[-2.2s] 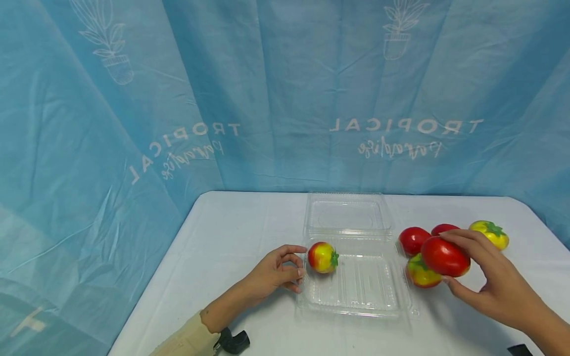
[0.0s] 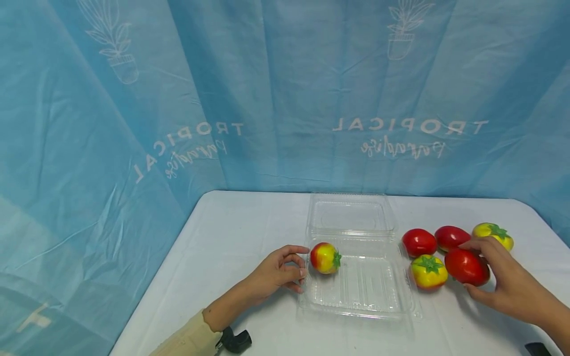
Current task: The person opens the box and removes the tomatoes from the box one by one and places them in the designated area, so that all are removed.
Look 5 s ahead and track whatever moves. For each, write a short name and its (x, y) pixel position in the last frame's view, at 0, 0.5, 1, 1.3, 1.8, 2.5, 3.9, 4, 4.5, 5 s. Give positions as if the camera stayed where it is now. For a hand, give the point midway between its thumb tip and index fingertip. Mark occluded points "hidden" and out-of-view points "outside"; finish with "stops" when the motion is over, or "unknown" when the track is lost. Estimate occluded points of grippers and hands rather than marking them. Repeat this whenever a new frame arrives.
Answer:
right hand: (452, 271) (452, 274) (452, 276) (452, 276) (453, 275) (453, 273) (427, 262) (424, 262) (408, 264) (387, 269)

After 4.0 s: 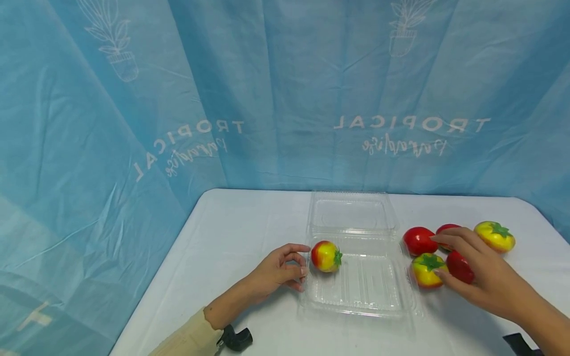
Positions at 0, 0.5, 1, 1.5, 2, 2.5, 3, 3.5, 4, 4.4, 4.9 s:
right hand: (425, 260) (409, 263) (388, 268) (369, 268) (351, 268) (335, 267) (323, 266) (313, 263) (308, 260) (313, 262) (315, 263)

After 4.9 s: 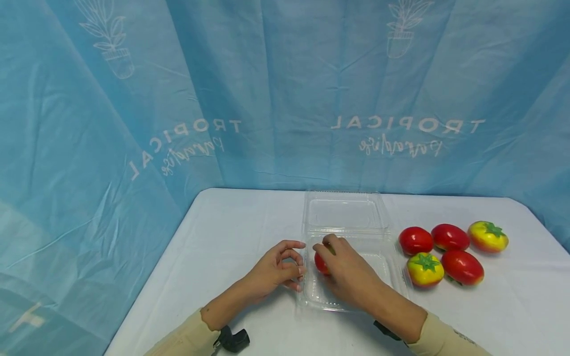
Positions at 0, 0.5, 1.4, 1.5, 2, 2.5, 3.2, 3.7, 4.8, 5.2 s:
red and yellow oval tomato: (328, 259) (328, 261) (333, 265) (334, 264) (346, 262) (363, 260) (388, 255) (408, 253) (455, 251) (469, 251)
right hand: (312, 263) (311, 265) (320, 269) (322, 269) (334, 265) (349, 262) (373, 258) (394, 253) (443, 250) (459, 252)

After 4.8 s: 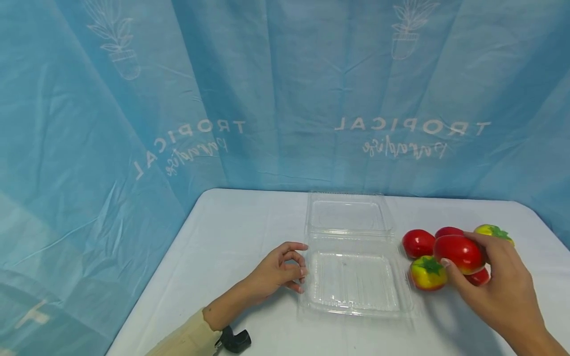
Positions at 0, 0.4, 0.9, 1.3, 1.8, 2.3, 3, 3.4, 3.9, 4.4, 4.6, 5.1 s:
red and yellow oval tomato: (460, 254) (474, 255) (488, 253) (497, 252) (506, 255) (510, 258) (510, 265) (509, 268) (508, 271) stops
right hand: (448, 253) (463, 255) (480, 253) (490, 254) (499, 256) (504, 260) (503, 269) (502, 272) (500, 276) (500, 276) (499, 274) (502, 267)

